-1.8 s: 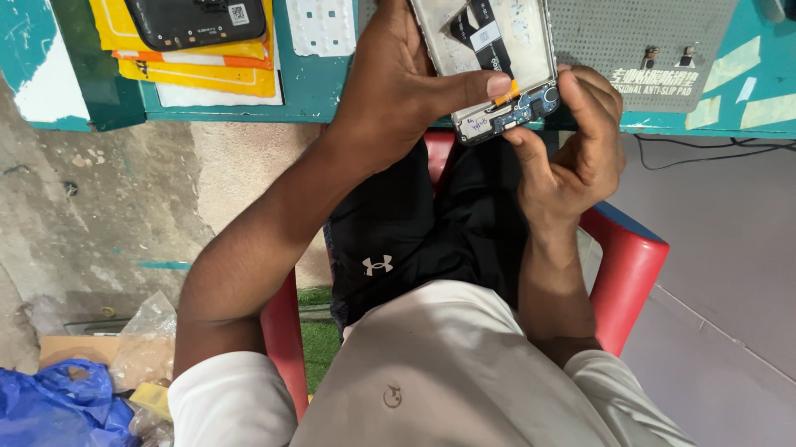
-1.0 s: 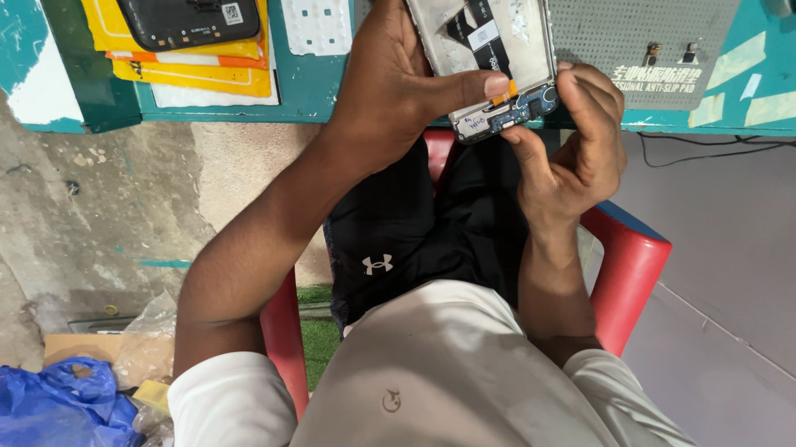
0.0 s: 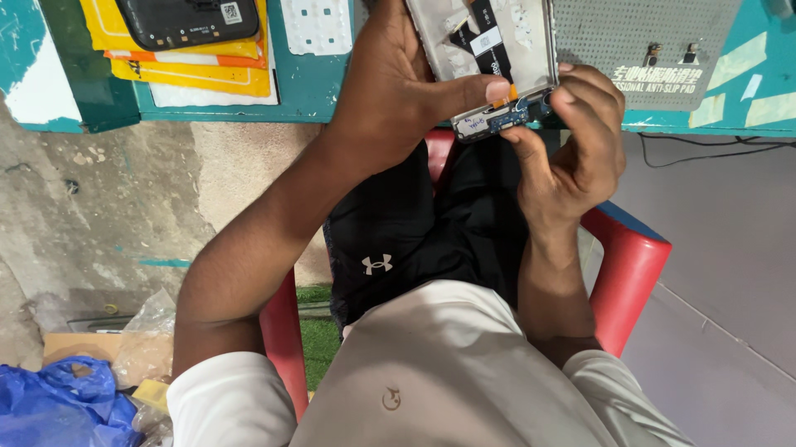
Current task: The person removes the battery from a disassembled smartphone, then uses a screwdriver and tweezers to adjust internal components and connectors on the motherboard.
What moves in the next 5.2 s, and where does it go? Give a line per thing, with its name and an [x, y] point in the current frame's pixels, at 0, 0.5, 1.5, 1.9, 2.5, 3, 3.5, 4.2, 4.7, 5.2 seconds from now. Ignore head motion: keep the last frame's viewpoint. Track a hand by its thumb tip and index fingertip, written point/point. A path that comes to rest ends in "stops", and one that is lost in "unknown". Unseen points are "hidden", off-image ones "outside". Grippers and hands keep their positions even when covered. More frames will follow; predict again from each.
left hand: [501, 88]/outside [498, 88]/[459, 4] [497, 90]/[472, 19] [499, 89]/[464, 18] [494, 92]/[467, 20] [498, 90]/[465, 15] [499, 88]/[468, 21] [499, 94]/[464, 9] [500, 92]/outside [498, 92]/[469, 7]
right hand: [491, 127]/[555, 95] [491, 127]/[540, 99] [490, 130]/[540, 99] [489, 132]/[540, 99] [488, 132]/[540, 99] [490, 130]/[542, 97] [488, 128]/[541, 99] [489, 130]/[543, 106] [492, 130]/[548, 104] [490, 131]/[536, 101]

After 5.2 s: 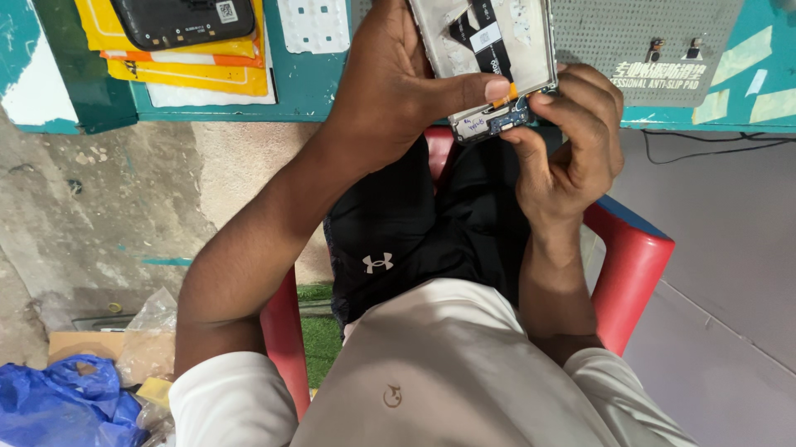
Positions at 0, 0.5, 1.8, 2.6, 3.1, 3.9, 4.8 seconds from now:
opened smartphone chassis with blue circuit boards: [481, 29] [483, 28] [479, 17] [478, 13] [480, 15] [481, 17] [469, 4]
left hand: [499, 89]/[469, 3] [500, 84]/[472, 11] [495, 77]/[481, 10] [495, 72]/[484, 15] [497, 71]/[488, 29] [495, 78]/[487, 29] [492, 66]/outside
right hand: [491, 129]/[537, 98] [493, 120]/[536, 97] [496, 112]/[537, 87] [491, 117]/[552, 87] [493, 118]/[546, 85] [497, 125]/[556, 90] [497, 102]/[563, 63]

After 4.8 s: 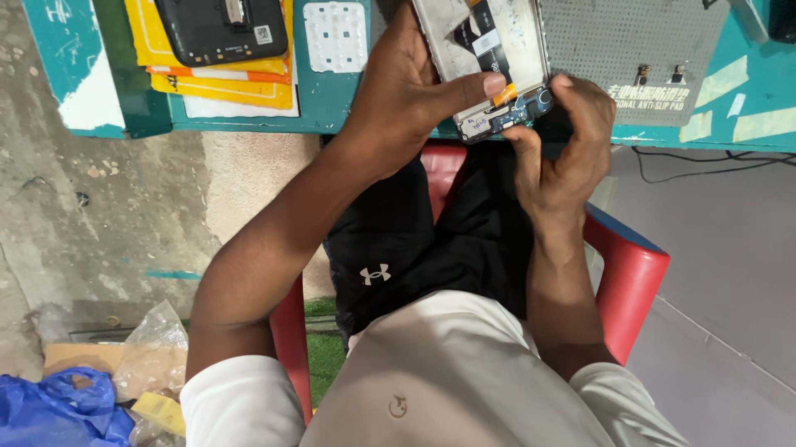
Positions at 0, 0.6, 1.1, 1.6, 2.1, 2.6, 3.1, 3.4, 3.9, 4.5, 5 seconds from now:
opened smartphone chassis with blue circuit boards: [476, 31] [476, 11] [469, 18] outside outside outside outside [478, 0] [480, 11] [502, 15] [509, 19]
left hand: [497, 86]/[477, 2] [499, 85]/outside [495, 83]/outside [496, 106]/[481, 8] [505, 108]/[485, 27] [486, 72]/[473, 18] [444, 110]/[472, 5] [498, 138]/[478, 18] [498, 82]/[493, 35] [504, 74]/[502, 53] [507, 80]/[498, 68]
right hand: [500, 119]/[560, 85] [503, 121]/[563, 88] [498, 118]/[559, 83] [505, 113]/[564, 79] [513, 115]/[557, 86] [498, 120]/[558, 88] [512, 117]/[568, 86] [504, 122]/[565, 88] [485, 126]/[553, 96] [570, 21]/outside [544, 19]/outside

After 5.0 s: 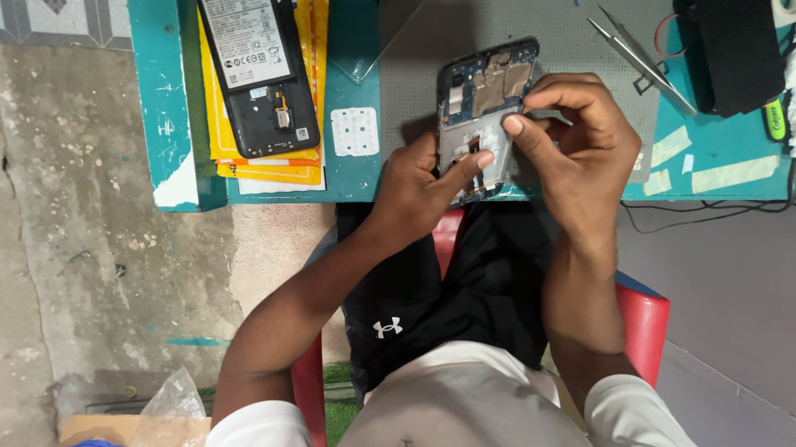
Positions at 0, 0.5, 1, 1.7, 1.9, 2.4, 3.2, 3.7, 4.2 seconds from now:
left hand: [486, 160]/[479, 151] [491, 166]/[470, 168] [489, 164]/[476, 160] [487, 161]/[477, 158] [489, 161]/[477, 154] [488, 161]/[474, 159] [485, 159]/[479, 145] stops
right hand: [507, 121]/[531, 106] [511, 117]/[531, 109] [508, 112]/[530, 96] [509, 111]/[541, 90] [508, 111]/[531, 91] [509, 109]/[530, 102] [529, 110]/[552, 80] [514, 118]/[541, 99] [538, 76]/[551, 50]

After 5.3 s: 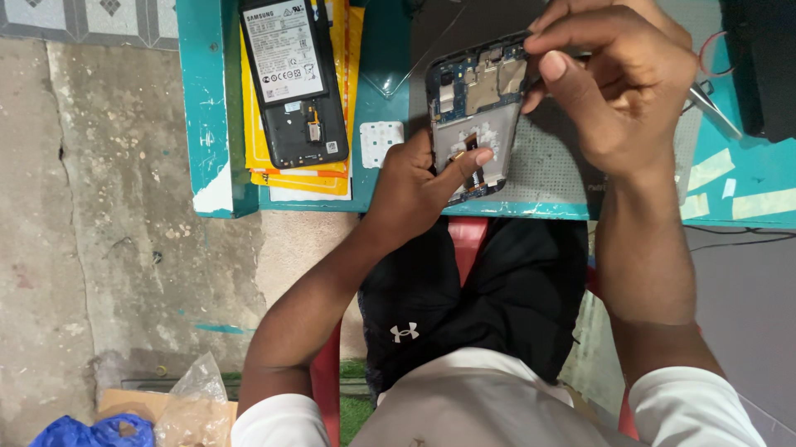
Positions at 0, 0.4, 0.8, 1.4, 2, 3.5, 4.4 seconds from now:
opened smartphone chassis with blue circuit boards: [476, 120] [478, 119] [479, 120] [484, 128] [485, 128] [455, 119] [452, 123]
left hand: [482, 157]/[474, 149] [482, 161]/[472, 155] [483, 164]/[469, 163] [489, 172]/[469, 164] [487, 168]/[474, 157] [473, 151]/[469, 123] [466, 143]/[469, 107]
right hand: [547, 52]/[543, 46] [557, 45]/[546, 45] [549, 47]/[544, 46] [554, 56]/[555, 53] [574, 46]/[559, 51] [667, 23]/[679, 35] outside

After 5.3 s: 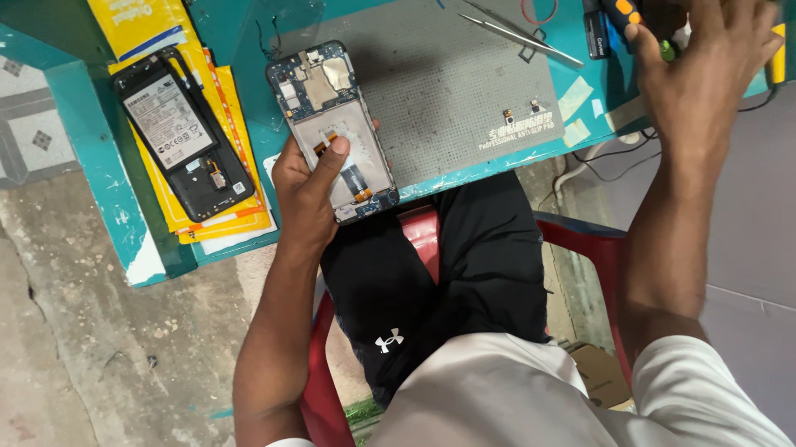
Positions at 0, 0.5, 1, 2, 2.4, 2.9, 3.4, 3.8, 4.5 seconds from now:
opened smartphone chassis with blue circuit boards: [332, 132] [350, 134] [367, 145] [381, 154] [385, 151] [387, 150] [387, 150] [384, 160] [385, 159]
black and orange screwdriver: [621, 9] outside outside [426, 53] [425, 71] [415, 92] [403, 102] [324, 94] [334, 87]
left hand: [345, 139]/[343, 110] [357, 147]/[357, 124] [369, 159]/[356, 112] [385, 168]/[358, 100] [393, 168]/[361, 98] [394, 168]/[362, 99] [397, 169]/[363, 100] [393, 168]/[366, 102] [392, 168]/[357, 106]
right hand: [644, 56]/[669, 22] [652, 41]/[658, 14] [690, 33]/[683, 34] [409, 79]/[516, 17] [414, 98]/[522, 40] [408, 113]/[499, 63] [404, 118]/[482, 78] [356, 104]/[330, 54] [380, 90]/[338, 57]

